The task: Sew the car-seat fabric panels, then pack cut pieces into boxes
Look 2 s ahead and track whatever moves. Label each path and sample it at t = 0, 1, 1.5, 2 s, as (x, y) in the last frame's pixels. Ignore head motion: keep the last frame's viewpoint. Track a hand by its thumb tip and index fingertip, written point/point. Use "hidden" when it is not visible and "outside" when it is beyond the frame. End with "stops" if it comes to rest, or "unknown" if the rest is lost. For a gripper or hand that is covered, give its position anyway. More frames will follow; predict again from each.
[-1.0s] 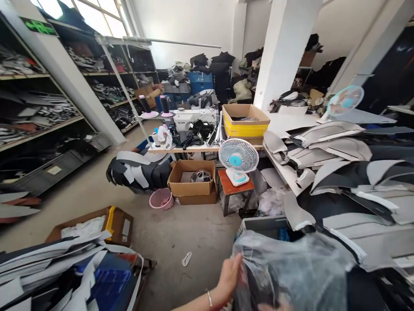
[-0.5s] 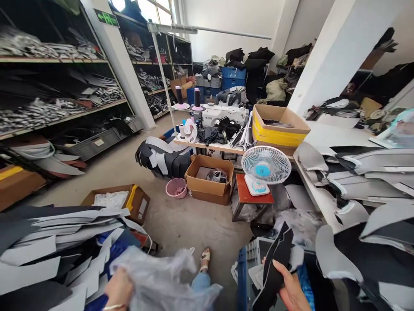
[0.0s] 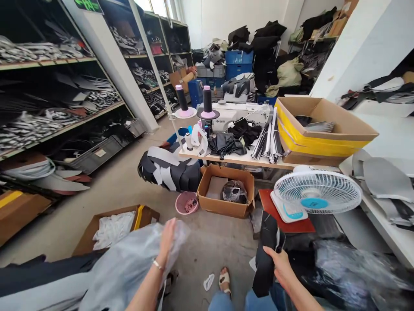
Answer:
clear plastic bag: (129, 270) (218, 188) (217, 189) (210, 190)
stack of black fabric pieces: (267, 253) (253, 193) (250, 178) (229, 186)
left hand: (182, 217)/(187, 223) (235, 194)/(236, 193) (234, 190)/(238, 187) (221, 192)/(223, 195)

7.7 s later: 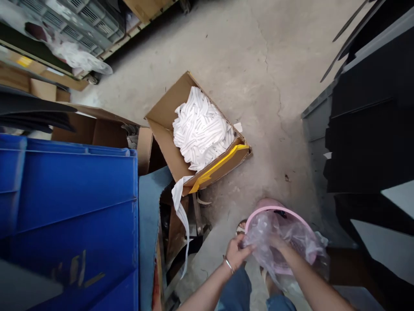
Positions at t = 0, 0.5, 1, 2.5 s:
clear plastic bag: (285, 244) (282, 246) (277, 232) hidden
left hand: (254, 246)/(252, 244) (234, 221)/(235, 227) (236, 217)/(233, 213) unknown

